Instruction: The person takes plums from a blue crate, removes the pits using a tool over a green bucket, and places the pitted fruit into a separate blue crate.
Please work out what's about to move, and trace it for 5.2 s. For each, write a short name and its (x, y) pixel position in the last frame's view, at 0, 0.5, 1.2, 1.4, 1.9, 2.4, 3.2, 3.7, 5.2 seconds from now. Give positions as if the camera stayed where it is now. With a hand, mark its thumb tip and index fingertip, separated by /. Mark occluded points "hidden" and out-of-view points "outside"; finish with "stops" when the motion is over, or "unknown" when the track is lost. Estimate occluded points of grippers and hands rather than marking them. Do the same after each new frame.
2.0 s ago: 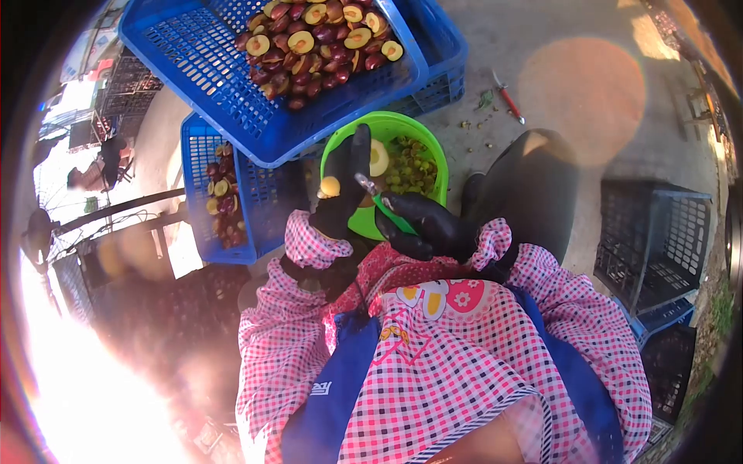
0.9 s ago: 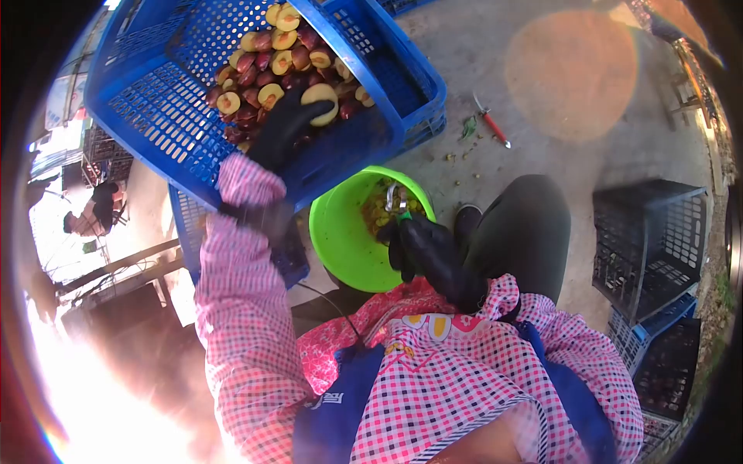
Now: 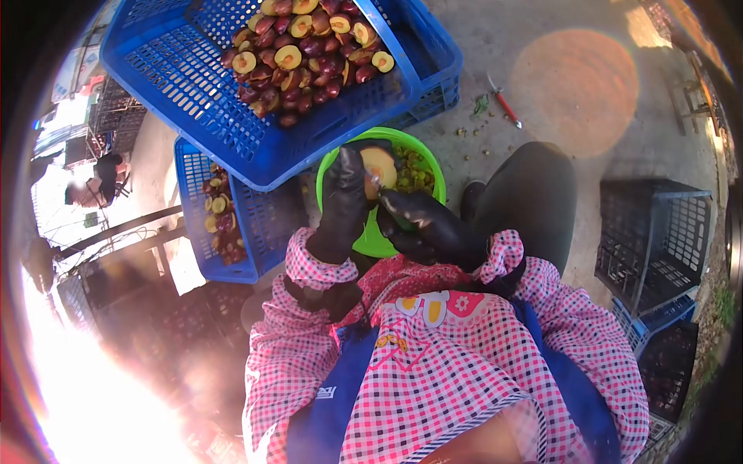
green-handled pitting tool: (382, 190) (371, 219) (405, 155) (394, 181) (383, 203) (379, 207) (380, 229) (381, 205) (383, 231)
pair of plum halves: hidden (277, 91) (339, 152) (374, 210) (366, 209) (368, 206) hidden hidden hidden
plum half: hidden hidden (287, 119) (287, 119) (287, 119) (287, 119) (287, 119) (300, 117) (358, 194)
left hand: (347, 148)/(383, 152) (287, 75)/(280, 63) (339, 140)/(337, 135) (363, 179)/(382, 176) (338, 184)/(370, 180) (348, 178)/(373, 179) (217, 167)/(189, 161) (304, 115)/(291, 100) (294, 166)/(360, 170)
right hand: (389, 193)/(389, 230) (373, 227)/(382, 244) (390, 181)/(396, 161) (383, 199)/(394, 174) (383, 221)/(381, 199) (382, 217)/(383, 232) (374, 243)/(396, 234) (379, 217)/(392, 208) (385, 214)/(389, 256)

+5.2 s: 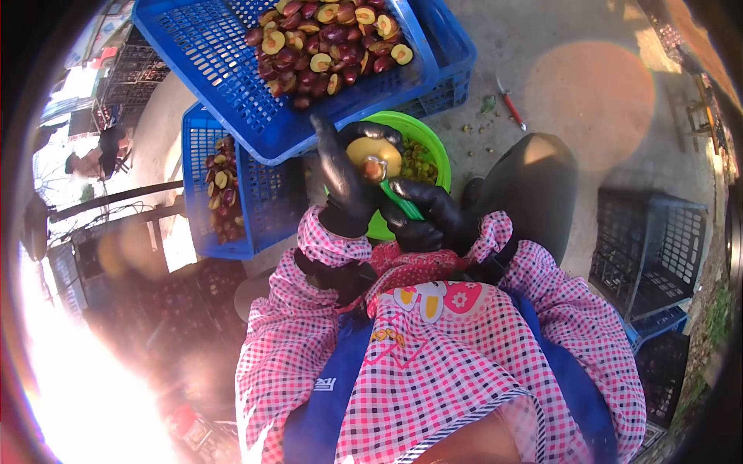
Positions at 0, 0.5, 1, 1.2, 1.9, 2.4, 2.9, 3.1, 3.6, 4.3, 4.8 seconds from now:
green-handled pitting tool: (395, 196) (376, 196) (398, 165) (399, 152) (390, 173) (405, 188) (389, 182) (401, 173) (400, 184) (382, 180) (383, 183)
plum half: hidden hidden hidden (362, 117) (370, 158) (386, 155) hidden hidden hidden hidden hidden
pair of plum halves: hidden hidden hidden hidden hidden hidden hidden hidden (377, 32) (359, 177) (370, 166)
left hand: (317, 123)/(378, 135) (255, 96)/(250, 92) (344, 78)/(347, 76) (346, 92)/(360, 101) (335, 128)/(378, 145) (333, 123)/(397, 141) (354, 32)/(351, 36) (376, 35)/(365, 29) (388, 28)/(386, 24) (324, 150)/(364, 148) (350, 135)/(378, 147)
right hand: (398, 179)/(399, 221) (372, 209)/(381, 221) (392, 177)/(400, 174) (395, 167)/(403, 155) (389, 193)/(397, 184) (410, 173)/(401, 217) (388, 195)/(394, 207) (397, 183)/(396, 191) (402, 184)/(406, 182) (381, 198)/(390, 187) (395, 183)/(394, 219)

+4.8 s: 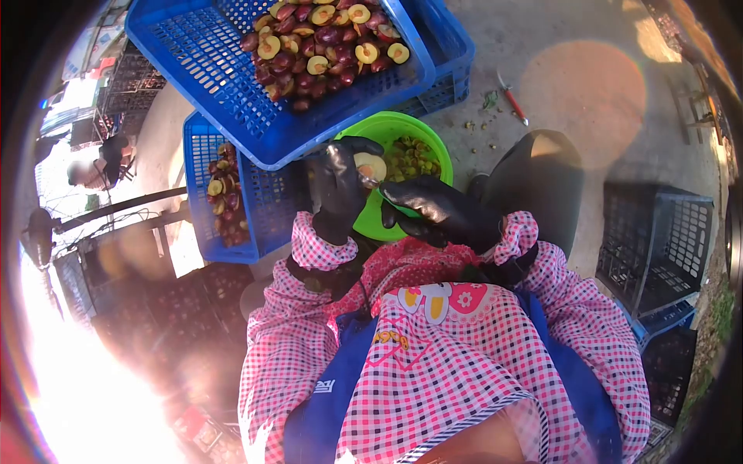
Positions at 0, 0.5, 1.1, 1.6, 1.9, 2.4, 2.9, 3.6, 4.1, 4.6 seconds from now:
green-handled pitting tool: (381, 188) (381, 207) (393, 179) (419, 143) (399, 166) (394, 171) (396, 174) (408, 188) (394, 181) (404, 157)
plum half: hidden hidden hidden (352, 69) (374, 150) (377, 157) (381, 159) (394, 147) hidden hidden
left hand: (346, 140)/(376, 151) (215, 169)/(190, 157) (321, 57)/(323, 44) (355, 67)/(356, 59) (355, 115)/(385, 133) (335, 119)/(384, 140) (357, 110)/(396, 153) (340, 103)/(407, 132) (364, 54)/(373, 38) (368, 115)/(374, 115)
right hand: (393, 188)/(393, 224) (383, 218)/(395, 226) (390, 189)/(394, 189) (411, 161)/(417, 148) (398, 185)/(401, 176) (391, 194)/(398, 186) (391, 185)/(395, 190) (416, 178)/(403, 222) (395, 192)/(397, 207) (404, 174)/(404, 167)

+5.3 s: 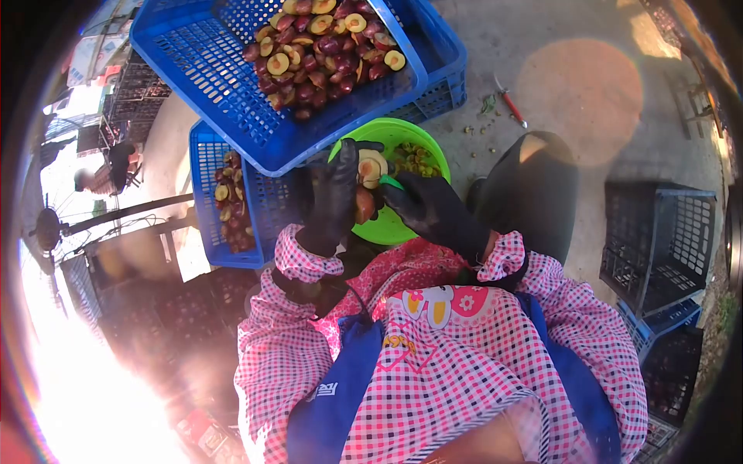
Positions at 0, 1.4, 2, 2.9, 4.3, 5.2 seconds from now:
green-handled pitting tool: (388, 181) (389, 187) (390, 182) (384, 192) (404, 175) (382, 194)
plum half: (277, 64) (285, 63) (360, 170) (369, 178) hidden hidden
left hand: (345, 148)/(373, 152) (290, 67)/(281, 52) (345, 153)/(366, 157) (351, 141)/(377, 163) (364, 32)/(355, 29) (334, 158)/(370, 163)
right hand: (393, 207)/(383, 191) (388, 199)/(400, 190) (388, 197)/(399, 190) (384, 206)/(381, 205) (404, 182)/(408, 187) (381, 211)/(392, 203)

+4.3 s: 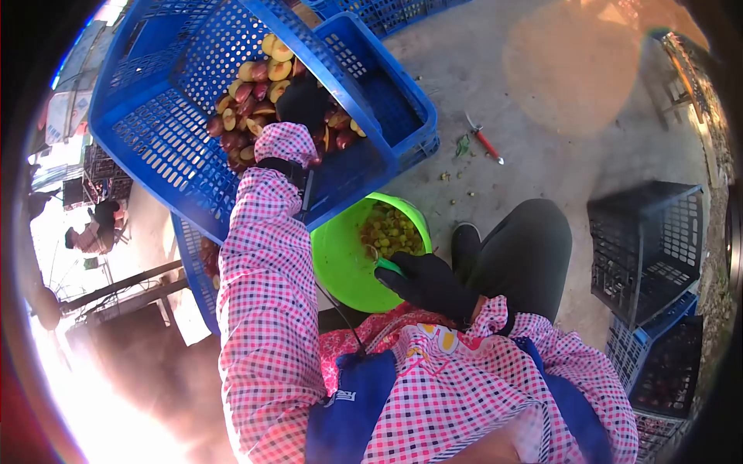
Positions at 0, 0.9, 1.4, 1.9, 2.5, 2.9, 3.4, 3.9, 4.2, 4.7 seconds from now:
green-handled pitting tool: (384, 263) (365, 297) (370, 288) (362, 308) (370, 283) (387, 262) (380, 269) (376, 276) (374, 277) (368, 290)
pair of plum halves: hidden (349, 290) (353, 286) (346, 274) hidden hidden hidden hidden hidden hidden
left hand: (325, 95)/(316, 91) (314, 268)/(349, 260) (316, 264)/(354, 258) (341, 277)/(339, 252) (228, 211)/(216, 201) (343, 111)/(336, 98) (332, 248)/(360, 241) (329, 253)/(362, 244) (332, 244)/(376, 246) (325, 148)/(328, 146)
right hand: (384, 274)/(390, 272) (366, 316)/(376, 300) (367, 303)/(381, 300) (371, 318)/(379, 342) (367, 298)/(377, 299) (382, 275)/(383, 272) (380, 294)/(388, 276) (378, 300)/(369, 287) (381, 288)/(386, 311) (369, 305)/(379, 307)

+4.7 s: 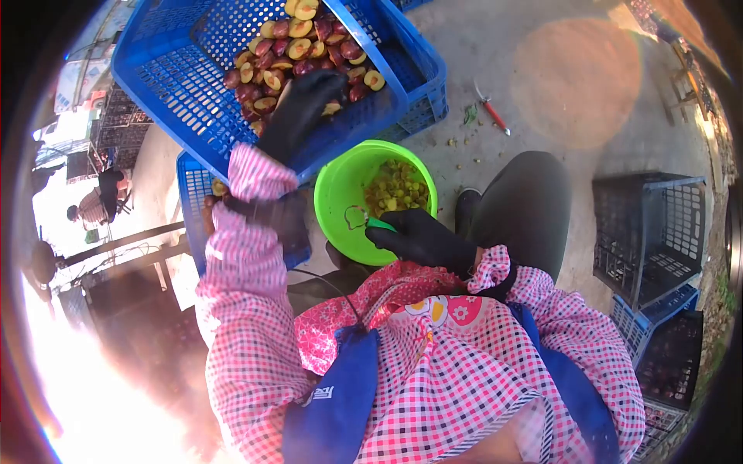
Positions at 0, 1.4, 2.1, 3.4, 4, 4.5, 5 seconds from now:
green-handled pitting tool: (373, 222) (371, 213) (374, 215) (385, 203) (399, 182) (372, 215) (372, 219)
left hand: (342, 81)/(344, 84) (323, 195)/(356, 192) (323, 189)/(362, 191) (333, 94)/(336, 78) (305, 106)/(312, 95) (325, 189)/(352, 184) (333, 183)/(364, 187)
right hand: (373, 235)/(382, 243) (368, 237)/(376, 223) (374, 236)/(383, 227) (378, 213)/(384, 224) (394, 197)/(392, 207) (369, 230)/(384, 226) (373, 227)/(392, 253)

